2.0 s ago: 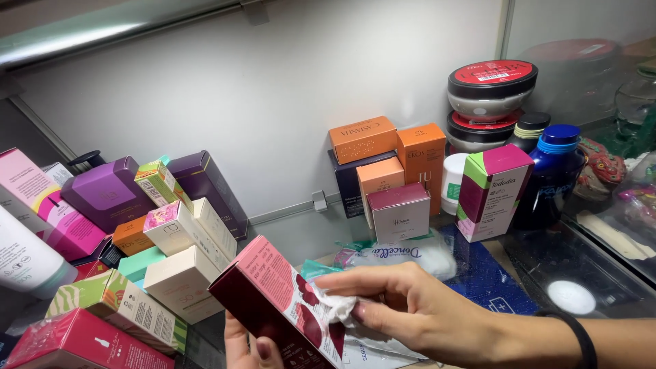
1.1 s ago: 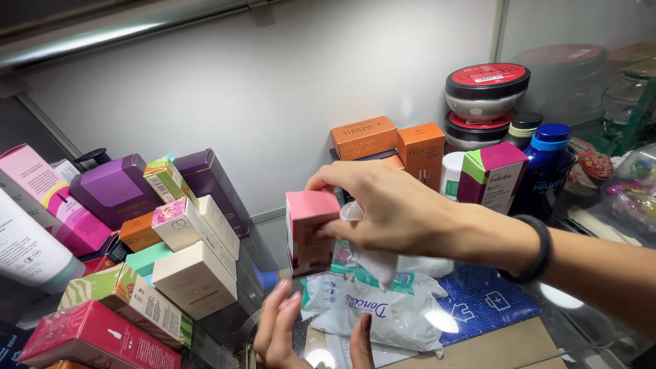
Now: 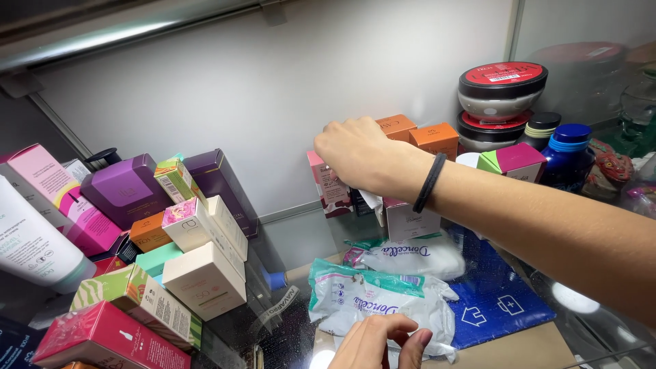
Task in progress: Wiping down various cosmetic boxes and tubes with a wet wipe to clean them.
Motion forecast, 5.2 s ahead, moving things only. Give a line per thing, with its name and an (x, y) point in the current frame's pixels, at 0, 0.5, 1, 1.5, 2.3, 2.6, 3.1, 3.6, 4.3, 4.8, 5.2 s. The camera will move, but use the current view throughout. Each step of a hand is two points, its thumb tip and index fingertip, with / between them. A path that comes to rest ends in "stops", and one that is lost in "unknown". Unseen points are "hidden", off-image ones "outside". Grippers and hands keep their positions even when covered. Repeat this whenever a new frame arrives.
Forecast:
pink and maroon carton: (328, 186) (330, 190) (347, 174) stops
small green patterned carton: (179, 181) (179, 181) (179, 181) (179, 181) (179, 181) (218, 189) (298, 203) (406, 224) (397, 244) (364, 207) (405, 221)
white wet wipe: (371, 203) (369, 204) (352, 213) (372, 230) (402, 255) (407, 256) (404, 256) (412, 199) (384, 213) (416, 202) (409, 189)
left hand: (424, 330)/(417, 331) (426, 331)/(415, 326) (431, 335)/(415, 323) (355, 333)/(346, 353) (188, 211)/(176, 153) (193, 191)/(189, 174) (196, 185)/(218, 158) (369, 222)/(354, 195) (359, 220)/(351, 203) (328, 204)/(322, 195) (391, 236)/(382, 209)
right hand: (345, 167)/(343, 162) (345, 170)/(343, 165) (322, 185)/(328, 178) (394, 262)/(367, 269) (413, 291)/(384, 290) (390, 307)/(388, 296) (426, 300)/(384, 294) (468, 252)/(413, 234) (438, 270)/(384, 227) (433, 224)/(412, 194) (428, 229)/(409, 187)

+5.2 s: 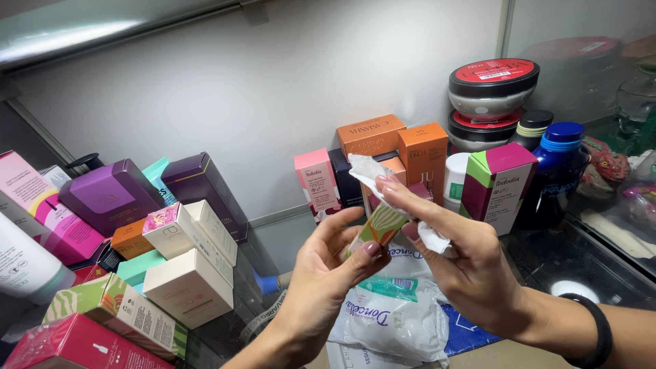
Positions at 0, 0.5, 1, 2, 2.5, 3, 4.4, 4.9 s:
small green patterned carton: (377, 229) (354, 219) (353, 205) (347, 207) (349, 216) (445, 239) (456, 211) hidden
white wet wipe: (387, 193) (387, 205) (353, 232) (351, 263) (378, 284) hidden hidden hidden
left hand: (371, 241)/(365, 213) (345, 219)/(370, 206) (348, 238)/(359, 218) (332, 215)/(369, 226) (331, 212)/(364, 206) (452, 251)/(449, 197) (461, 213)/(435, 190) (413, 200)/(438, 185)
right hand: (407, 234)/(387, 191) (430, 258)/(381, 218) (397, 276)/(344, 269) (404, 330)/(356, 316) (408, 326)/(382, 326) (390, 355)/(416, 366) (397, 349)/(423, 356) (393, 350)/(422, 353)

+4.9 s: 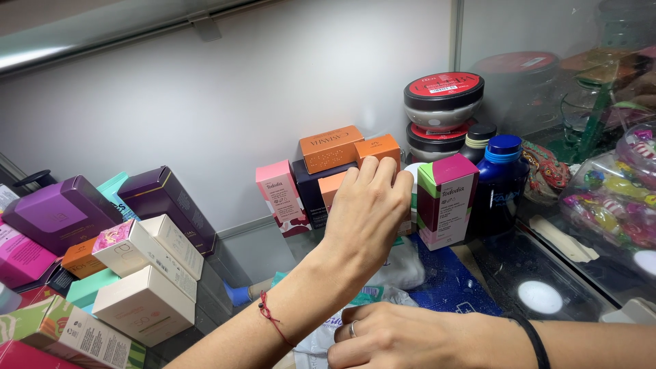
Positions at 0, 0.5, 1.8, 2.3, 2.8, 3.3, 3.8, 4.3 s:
dark blue spray bottle with bright blue top: hidden hidden outside outside (60, 368) (318, 243) (291, 246) (285, 228)
white wet wipe: hidden hidden hidden hidden (329, 344) (374, 288) (356, 220) (284, 269)
left hand: (373, 210)/(394, 195) (403, 218)/(392, 212) outside unknown
right hand: (342, 363)/(371, 365) (359, 364)/outside outside outside (363, 336)/(312, 328) (355, 234)/(330, 258) (361, 228)/(345, 210) (335, 306)/(281, 293)

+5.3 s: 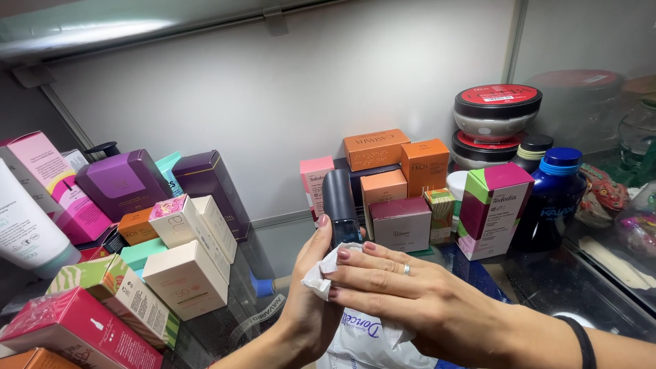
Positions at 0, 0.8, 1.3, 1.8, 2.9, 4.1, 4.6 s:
dark blue spray bottle with bright blue top: (342, 213) (365, 239) (359, 226) (382, 258) (330, 208) (355, 208) (363, 189)
white wet wipe: (338, 273) (349, 241) (331, 298) (416, 193) (367, 333) (365, 348) (395, 249)
left hand: (324, 216)/(350, 237) (303, 222)/(363, 204) (331, 213)/(387, 239) (392, 259)/(392, 243) (333, 211)/(317, 192) (360, 231)/(330, 221) (373, 241)/(381, 233)
right hand: (391, 300)/(337, 291) (418, 282)/(339, 258) (362, 327)/(335, 304) (468, 222)/(423, 202) (402, 323)/(370, 315) (408, 341)/(368, 342) (401, 236)/(399, 231)

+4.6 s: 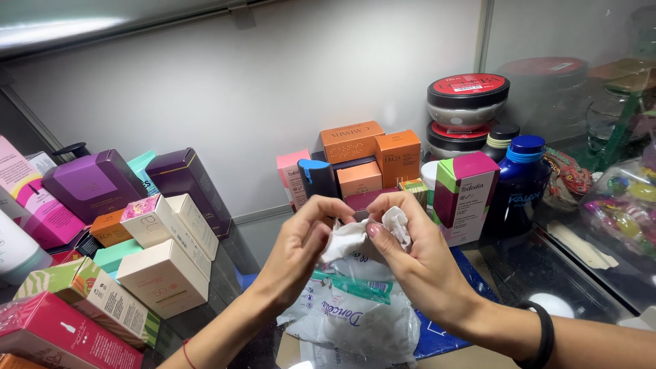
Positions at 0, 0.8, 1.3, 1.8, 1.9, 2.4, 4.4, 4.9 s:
white tube with pale green cap: (16, 251) (16, 251) (16, 251) (16, 251) (16, 251) (16, 251) outside outside
white wet wipe: (364, 238) (371, 275) (366, 233) (351, 228) (355, 229) (372, 236) (317, 276) (321, 280)
left hand: (340, 231)/(351, 223) (354, 239)/(352, 242) (373, 267)/(376, 245) (329, 213)/(304, 220) (331, 216)/(307, 229) (362, 252)/(355, 245) outside outside
right hand: (370, 225)/(368, 220) (422, 277)/(419, 232) (377, 251)/(374, 237) (378, 256)/(372, 246) (373, 264)/(365, 221) (387, 251)/(386, 244) (322, 277)/(298, 276) (325, 282)/(299, 279)

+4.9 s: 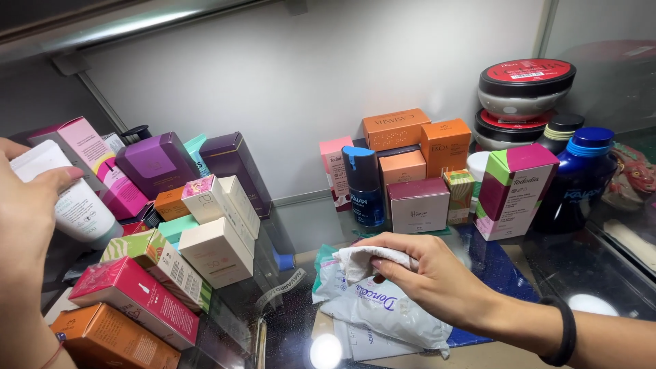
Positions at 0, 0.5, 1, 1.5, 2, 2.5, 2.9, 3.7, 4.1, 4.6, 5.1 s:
white tube with pale green cap: (70, 197) (129, 170) (355, 221) (323, 206) (370, 244) (362, 240) (337, 221) (362, 249) (351, 245) (350, 239) (312, 212)
white wet wipe: (371, 261) (377, 233) (405, 254) (393, 201) (365, 199) (373, 191) (338, 275) (347, 231) (360, 208) (359, 302) (373, 294)
left hand: (75, 166)/(36, 162) (136, 154)/(115, 151) (367, 197)/(353, 183) (338, 199)/(369, 194) (323, 226)/(378, 186) (309, 209)/(378, 193) (302, 194)/(360, 219) (320, 208)/(401, 214) (331, 205)/(361, 189) (332, 201)/(382, 214) (300, 194)/(313, 189)
right hand: (375, 264)/(350, 259) (385, 242)/(356, 234) (372, 265)/(353, 232) (392, 239)/(380, 187) (367, 296)/(358, 210) (369, 277)/(358, 202) (357, 324)/(344, 295) (363, 335)/(341, 243) (352, 314)/(351, 218) (376, 323)/(341, 314) (383, 331)/(357, 314)

